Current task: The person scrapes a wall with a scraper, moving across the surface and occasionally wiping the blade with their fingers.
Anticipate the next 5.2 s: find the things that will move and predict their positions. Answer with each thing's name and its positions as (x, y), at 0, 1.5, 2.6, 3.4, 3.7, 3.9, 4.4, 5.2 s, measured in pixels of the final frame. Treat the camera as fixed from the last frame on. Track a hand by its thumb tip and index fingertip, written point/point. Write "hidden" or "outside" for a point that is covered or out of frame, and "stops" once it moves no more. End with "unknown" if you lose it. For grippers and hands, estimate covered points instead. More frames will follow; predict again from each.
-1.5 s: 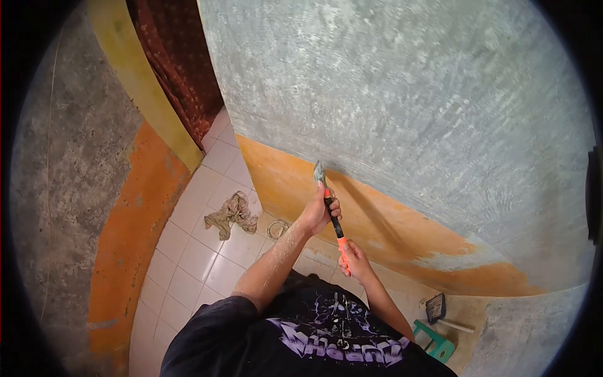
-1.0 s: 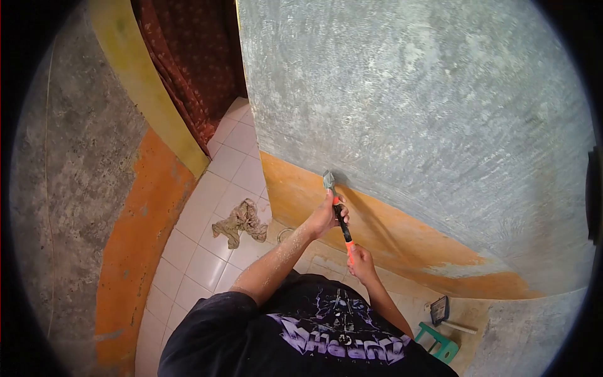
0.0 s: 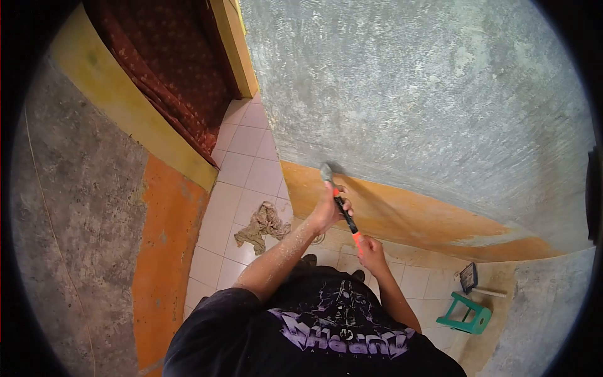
orange and black long-handled scraper: (345, 212) (435, 295) (503, 260) (511, 252) stops
left hand: (327, 181)/(347, 193) (443, 269)/(448, 281) (509, 237)/(511, 247) (511, 235)/(516, 238) stops
right hand: (361, 236)/(359, 248) (429, 314)/(421, 318) (496, 282)/(491, 286) (511, 271)/(509, 275) (513, 269)/(512, 273) (512, 268)/(510, 272) stops

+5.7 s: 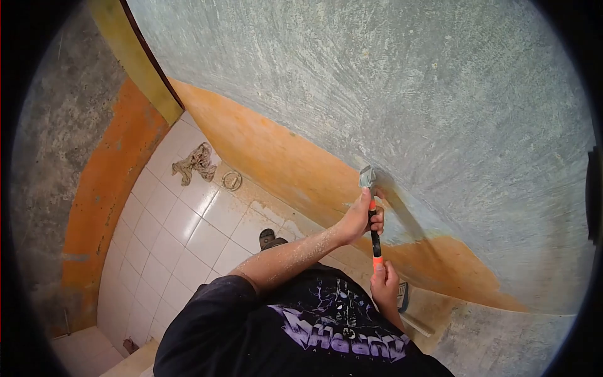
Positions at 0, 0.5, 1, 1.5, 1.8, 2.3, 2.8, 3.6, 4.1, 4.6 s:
orange and black long-handled scraper: (373, 226) (368, 225) (370, 227) (370, 225) (372, 227) (368, 225) (368, 226) (350, 213) (335, 202) (345, 212)
left hand: (365, 185)/(383, 200) (358, 182)/(376, 195) (363, 186)/(380, 199) (363, 185)/(381, 200) (364, 185)/(382, 199) (359, 184)/(378, 196) (359, 183)/(377, 197) (339, 169)/(359, 182) (321, 157)/(342, 170) (336, 166)/(354, 182)
right hand: (379, 263)/(374, 270) (375, 260)/(370, 265) (375, 262)/(370, 269) (376, 262)/(370, 267) (378, 262)/(372, 268) (372, 262)/(368, 267) (373, 262)/(367, 266) (358, 251)/(355, 258) (345, 242)/(342, 247) (350, 251)/(345, 256)

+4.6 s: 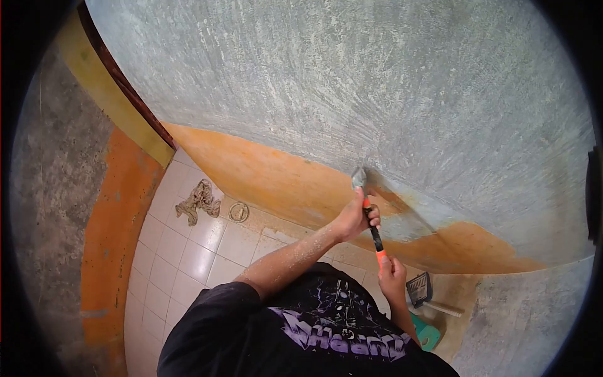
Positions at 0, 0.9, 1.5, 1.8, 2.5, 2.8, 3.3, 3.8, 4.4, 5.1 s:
orange and black long-handled scraper: (371, 223) (352, 215) (326, 205) (320, 204) (333, 213) (330, 213) (331, 212) (324, 209) (334, 212) (326, 208)
left hand: (357, 185)/(374, 195) (332, 175)/(353, 185) (307, 166)/(329, 177) (304, 166)/(326, 177) (320, 172)/(339, 186) (317, 171)/(335, 185) (320, 171)/(337, 186) (310, 167)/(329, 181) (320, 173)/(339, 185) (309, 169)/(328, 179)
right hand: (382, 256)/(378, 262) (364, 250)/(361, 255) (340, 241)/(337, 247) (334, 238)/(332, 244) (341, 249)/(337, 254) (340, 248)/(336, 254) (342, 247)/(337, 256) (336, 244)/(332, 252) (347, 244)/(343, 253) (341, 239)/(339, 249)

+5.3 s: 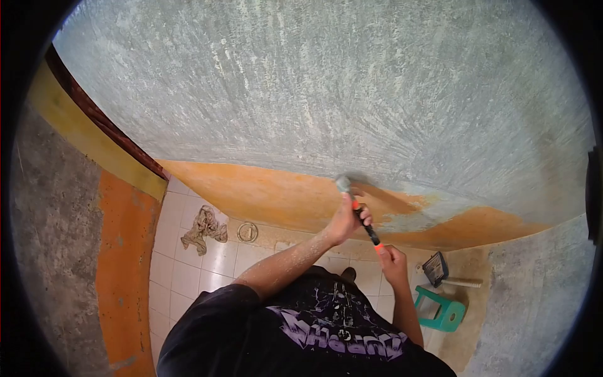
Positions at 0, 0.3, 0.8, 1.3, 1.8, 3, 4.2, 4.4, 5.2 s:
orange and black long-handled scraper: (365, 223) (357, 222) (415, 236) (426, 234) (425, 233) (418, 229) (405, 226) (398, 225) (357, 215)
left hand: (343, 191)/(363, 196) (334, 190)/(354, 195) (408, 203)/(420, 212) (415, 206)/(426, 211) (413, 204)/(424, 209) (403, 199)/(417, 202) (389, 198)/(404, 201) (380, 196)/(396, 199) (330, 187)/(353, 188)
right hand: (379, 249)/(378, 253) (373, 249)/(372, 254) (424, 265)/(417, 268) (437, 257)/(429, 261) (435, 256)/(429, 260) (429, 249)/(422, 254) (419, 249)/(415, 256) (413, 247)/(408, 255) (381, 240)/(377, 247)

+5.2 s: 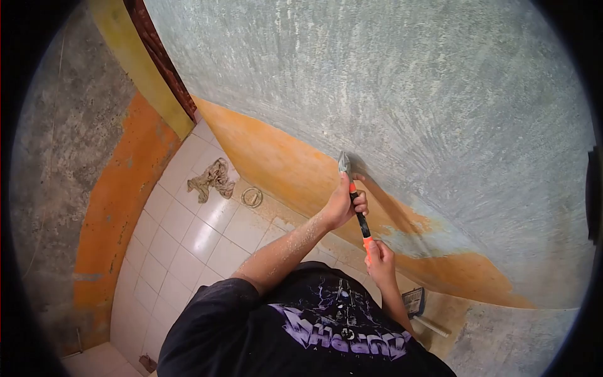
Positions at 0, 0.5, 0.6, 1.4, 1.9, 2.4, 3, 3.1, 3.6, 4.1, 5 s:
orange and black long-handled scraper: (359, 210) (354, 209) (355, 210) (328, 198) (324, 196) (313, 189) (306, 183) (298, 178) (291, 174) (303, 181) (304, 183)
left hand: (344, 172)/(365, 182) (338, 170)/(360, 181) (341, 170)/(364, 182) (316, 157)/(338, 169) (310, 155)/(332, 168) (299, 149)/(321, 161) (291, 144)/(314, 154) (283, 140)/(307, 150) (275, 137)/(298, 147) (290, 143)/(311, 156) (289, 145)/(308, 156)
right hand: (373, 243)/(367, 249) (366, 243)/(360, 252) (366, 243)/(360, 252) (341, 232)/(335, 240) (334, 232)/(328, 239) (325, 224)/(320, 231) (318, 216)/(315, 223) (312, 212)/(309, 221) (304, 207)/(301, 217) (311, 218)/(309, 224) (313, 219)/(309, 220)

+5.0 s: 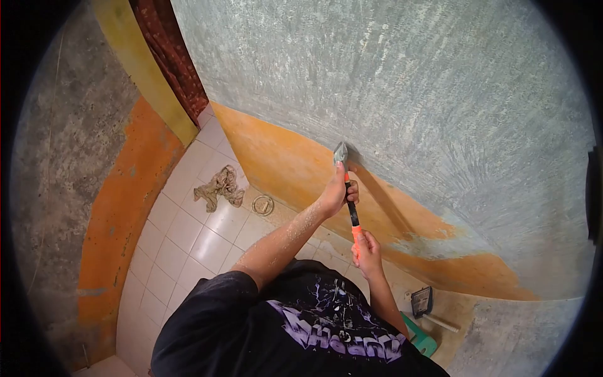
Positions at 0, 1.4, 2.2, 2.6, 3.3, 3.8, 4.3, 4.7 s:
orange and black long-handled scraper: (351, 200) (334, 190) (319, 184) (315, 181) (319, 184) (327, 187) (327, 188) (303, 174)
left hand: (337, 162)/(354, 172) (322, 151)/(341, 165) (308, 145)/(328, 157) (302, 142)/(321, 155) (303, 143)/(324, 158) (315, 148)/(332, 162) (317, 150)/(334, 164) (288, 136)/(307, 148)
right hand: (360, 234)/(354, 235) (344, 226)/(340, 230) (331, 220)/(328, 221) (324, 216)/(322, 219) (327, 219)/(325, 221) (335, 221)/(331, 221) (335, 222)/(332, 224) (314, 206)/(312, 209)

